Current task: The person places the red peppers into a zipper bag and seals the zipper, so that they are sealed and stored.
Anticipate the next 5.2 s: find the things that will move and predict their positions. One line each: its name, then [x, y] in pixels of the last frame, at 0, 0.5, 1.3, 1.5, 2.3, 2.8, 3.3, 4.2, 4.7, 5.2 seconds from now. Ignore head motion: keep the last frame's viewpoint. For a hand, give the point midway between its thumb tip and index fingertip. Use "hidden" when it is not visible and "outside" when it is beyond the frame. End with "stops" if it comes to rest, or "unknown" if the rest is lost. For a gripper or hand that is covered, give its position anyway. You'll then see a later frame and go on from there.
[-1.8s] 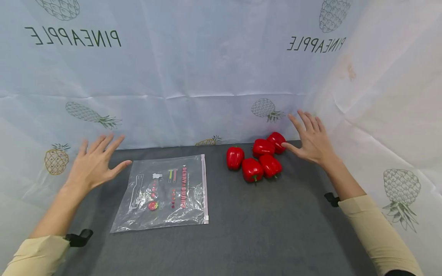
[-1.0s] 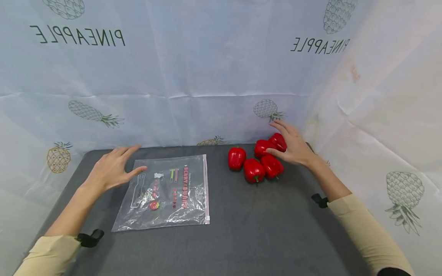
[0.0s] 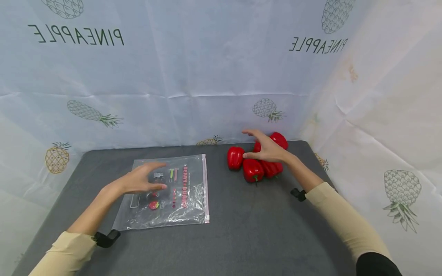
clear plastic zipper bag: [167, 192] [167, 192] [167, 192] [167, 192] [167, 192] [168, 193] [168, 193] [168, 189] [170, 183] [173, 184]
red bell pepper: [235, 158] [235, 158] [236, 157] [236, 157] [232, 160] [231, 162] [229, 160] [223, 155] [214, 150] [198, 173]
left hand: [165, 177] [180, 185] [191, 188] [191, 189] [192, 192] [191, 192] [189, 193] [182, 178] [174, 166] [176, 162]
right hand: [243, 145] [237, 150] [235, 157] [234, 157] [231, 158] [231, 160] [230, 157] [225, 153] [218, 148] [207, 156]

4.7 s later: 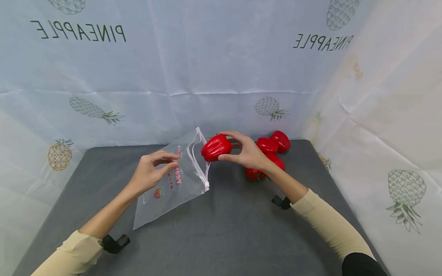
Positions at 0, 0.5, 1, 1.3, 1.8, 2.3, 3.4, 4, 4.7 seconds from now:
red bell pepper: [216, 148] [200, 171] [165, 177] [165, 178] [164, 178] [164, 178] [164, 179] stops
red bell pepper: [256, 172] [256, 172] [256, 172] [256, 172] [256, 172] [256, 172] [254, 169] [250, 165] [233, 152]
right hand: [220, 146] [209, 154] [217, 149] [224, 149] [234, 150] [245, 156] [250, 170] [247, 166] [234, 151]

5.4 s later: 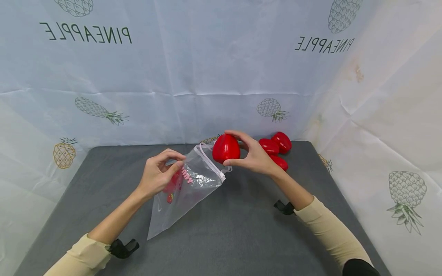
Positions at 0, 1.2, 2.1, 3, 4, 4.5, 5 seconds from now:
red bell pepper: [227, 149] [220, 172] [221, 174] [193, 182] [192, 188] stops
right hand: [225, 148] [234, 157] [227, 162] [225, 165] [265, 153] [272, 160] [277, 164]

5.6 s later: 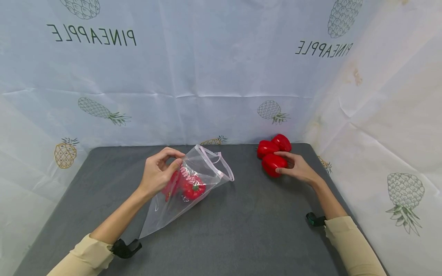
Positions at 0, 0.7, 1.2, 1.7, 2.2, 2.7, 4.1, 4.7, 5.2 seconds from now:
red bell pepper: [194, 188] [196, 190] [197, 192] [194, 193] [191, 196] stops
red bell pepper: [274, 165] [251, 161] [232, 169] [220, 179] [215, 181] stops
red bell pepper: [267, 150] [267, 150] [267, 150] [267, 150] [267, 150] [267, 150] [270, 153] [261, 150] [246, 158]
right hand: [277, 163] [255, 160] [237, 168] [227, 168] [239, 159] [249, 152] [266, 150] [260, 148] [250, 155]

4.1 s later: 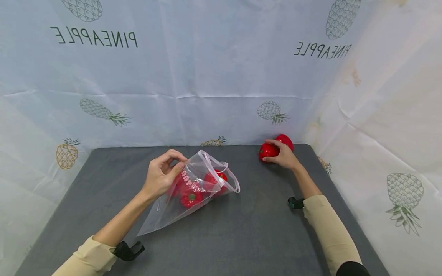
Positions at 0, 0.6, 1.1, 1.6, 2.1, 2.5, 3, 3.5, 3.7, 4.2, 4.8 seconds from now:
red bell pepper: [191, 197] [191, 197] [191, 197] [189, 198] [181, 197] [183, 197] [179, 199] [183, 197] [179, 201] [180, 198] [185, 197]
red bell pepper: [216, 182] [216, 182] [216, 183] [214, 185] [205, 182] [204, 184] [198, 191] [201, 187] [198, 193] hidden hidden
red bell pepper: [269, 153] [260, 150] [246, 158] [237, 172] [227, 175] [218, 172] [211, 174] [213, 170] [210, 177] stops
right hand: [266, 151] [260, 148] [250, 155] [240, 171] [232, 175] [226, 172] [226, 176] [228, 168] [223, 175] [220, 176] [238, 163]

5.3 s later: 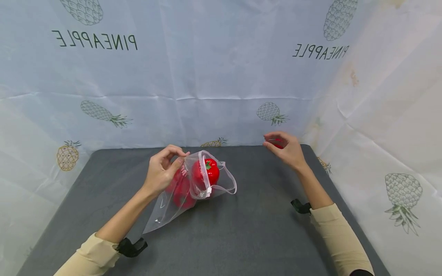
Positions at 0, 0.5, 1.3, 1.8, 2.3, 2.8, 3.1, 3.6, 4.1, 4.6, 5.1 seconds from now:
red bell pepper: [175, 182] [175, 183] [174, 184] [175, 183] [175, 183] [172, 193] [168, 197] [176, 180] [173, 186] stops
red bell pepper: [184, 198] [183, 199] [183, 199] [184, 199] [184, 199] [176, 206] [172, 207] [190, 197] [181, 199] [180, 199] [185, 206]
red bell pepper: hidden hidden hidden hidden hidden [202, 199] [197, 202] [208, 188] [207, 191] [205, 195] [204, 198]
red bell pepper: [206, 173] [206, 174] [206, 175] [206, 174] [207, 175] [195, 179] [192, 180] [201, 167] [194, 170] stops
red bell pepper: [279, 144] [279, 144] [282, 148] [271, 144] [249, 149] [225, 169] [222, 174] [232, 174] [222, 177] [220, 176] [220, 188]
left hand: [183, 160] [183, 161] [183, 161] [184, 160] [184, 160] [187, 160] [187, 160] [181, 154] [185, 158] [184, 154] [184, 151]
right hand: [266, 142] [274, 139] [280, 147] [274, 144] [256, 151] [234, 173] [229, 182] [240, 179] [229, 184] [225, 180] [232, 179]

